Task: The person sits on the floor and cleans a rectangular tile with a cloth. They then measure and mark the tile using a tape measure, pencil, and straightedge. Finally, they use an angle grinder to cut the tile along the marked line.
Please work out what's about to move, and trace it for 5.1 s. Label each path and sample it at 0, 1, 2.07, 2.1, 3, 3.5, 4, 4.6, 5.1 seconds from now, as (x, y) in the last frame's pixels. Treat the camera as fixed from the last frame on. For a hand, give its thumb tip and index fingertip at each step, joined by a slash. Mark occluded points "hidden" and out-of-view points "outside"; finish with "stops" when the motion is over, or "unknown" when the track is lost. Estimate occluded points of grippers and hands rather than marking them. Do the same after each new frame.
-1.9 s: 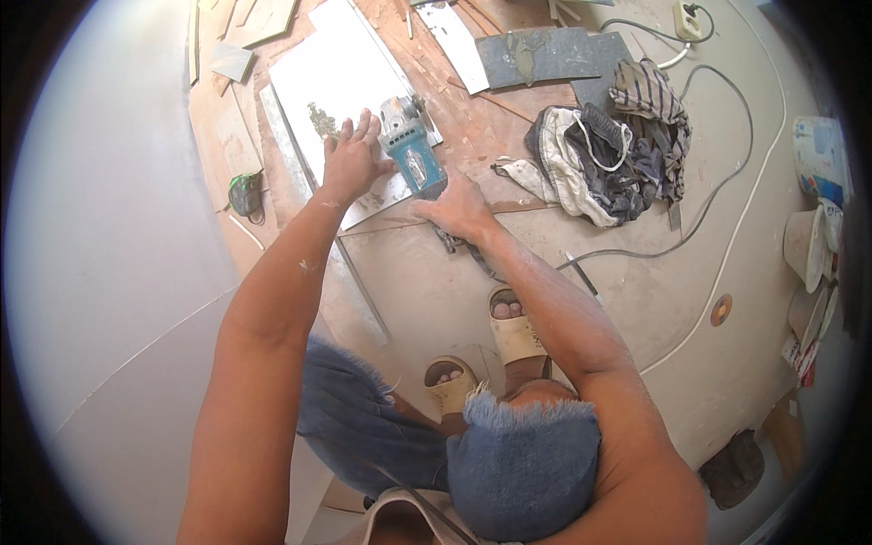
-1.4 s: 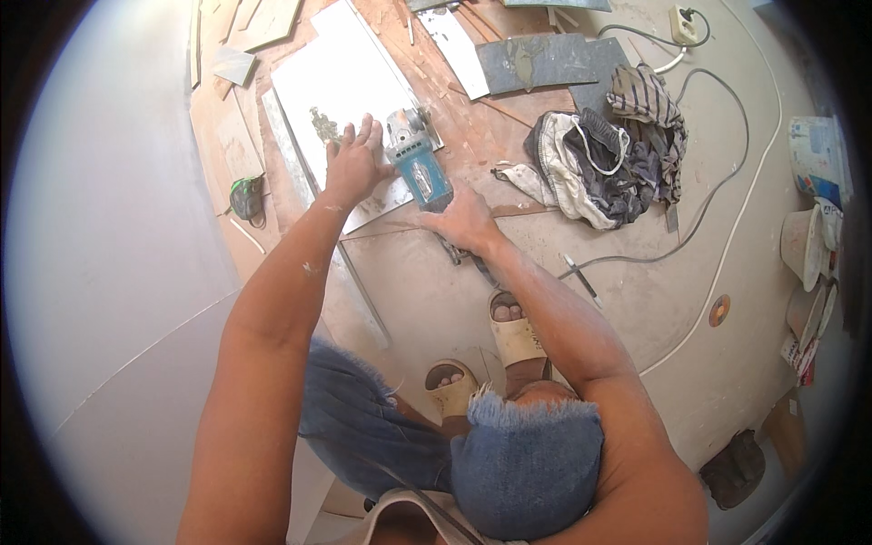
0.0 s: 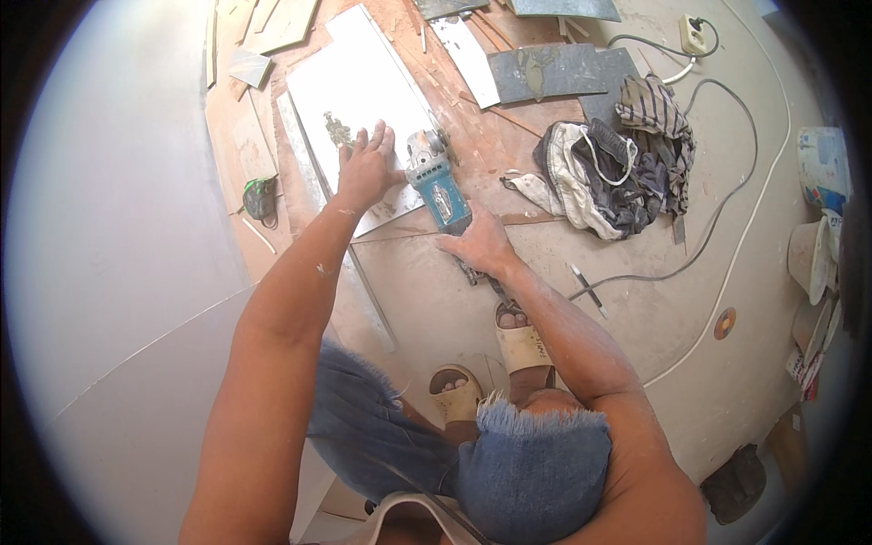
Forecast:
teal angle grinder: (440, 191) (443, 194) (441, 195) (441, 195) (422, 160) (434, 180) (441, 195) (419, 142) (386, 88)
left hand: (400, 176)/(387, 130) (397, 177)/(389, 128) (400, 182)/(389, 133) (399, 183)/(389, 134) (406, 183)/(390, 134) (404, 179)/(388, 131) (402, 178)/(390, 129) (413, 184)/(396, 145) (417, 185)/(399, 141)
right hand: (440, 241)/(457, 213) (443, 243)/(459, 216) (444, 245)/(459, 218) (443, 244)/(458, 218) (423, 208)/(444, 183) (431, 228)/(449, 202) (441, 244)/(460, 214) (419, 192)/(440, 164) (386, 129)/(409, 113)

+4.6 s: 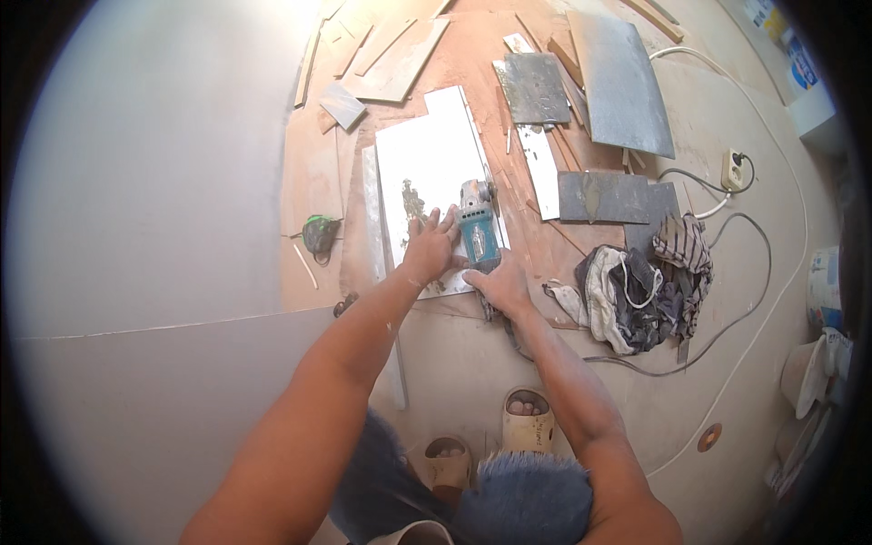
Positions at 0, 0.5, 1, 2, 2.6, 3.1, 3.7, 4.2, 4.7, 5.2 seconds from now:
teal angle grinder: (480, 232) (460, 167) (448, 131) (439, 94) (438, 94) (451, 131) (469, 193) (483, 246) (489, 277) (517, 261)
right hand: (469, 277)/(491, 255) (454, 212)/(476, 202) (444, 180)/(463, 177) (434, 136)/(449, 137) (431, 135)/(448, 136) (441, 177)/(464, 173) (455, 238)/(479, 229) (467, 288)/(488, 273) (471, 315)/(494, 297) (499, 300)/(521, 280)

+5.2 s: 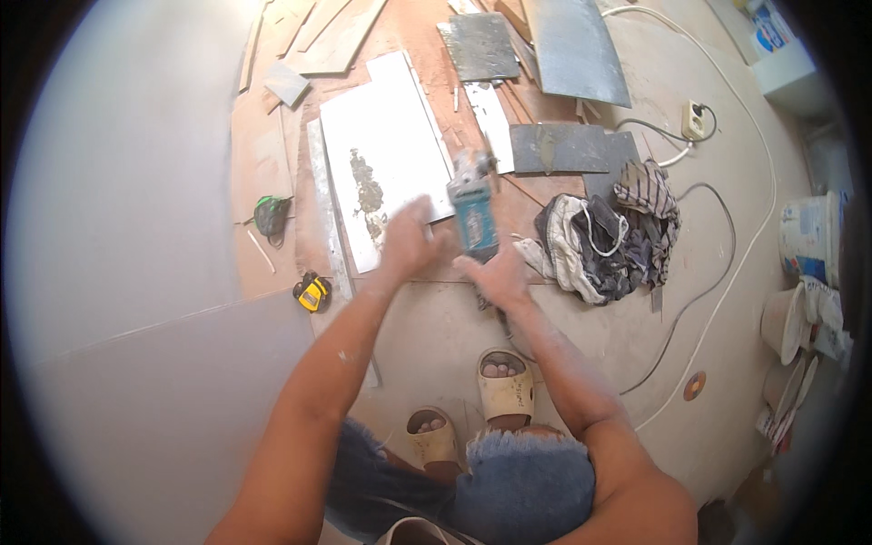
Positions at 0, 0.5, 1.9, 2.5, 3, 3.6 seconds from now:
teal angle grinder: (473, 213) (531, 175) (550, 183) (459, 153) (445, 152) (482, 164)
narrow white tile with terracotta back: (410, 136) (410, 136) (396, 147) (276, 200) (205, 199) (277, 503)
left hand: (447, 236)/(426, 197) (510, 287)/(501, 249) (381, 160)/(377, 178) (298, 239)/(320, 255) (217, 242)/(283, 256) (257, 414)/(366, 433)
right hand: (460, 261)/(482, 239) (505, 225)/(527, 208) (527, 231)/(567, 206) (471, 201)/(504, 170) (492, 215)/(522, 184) outside

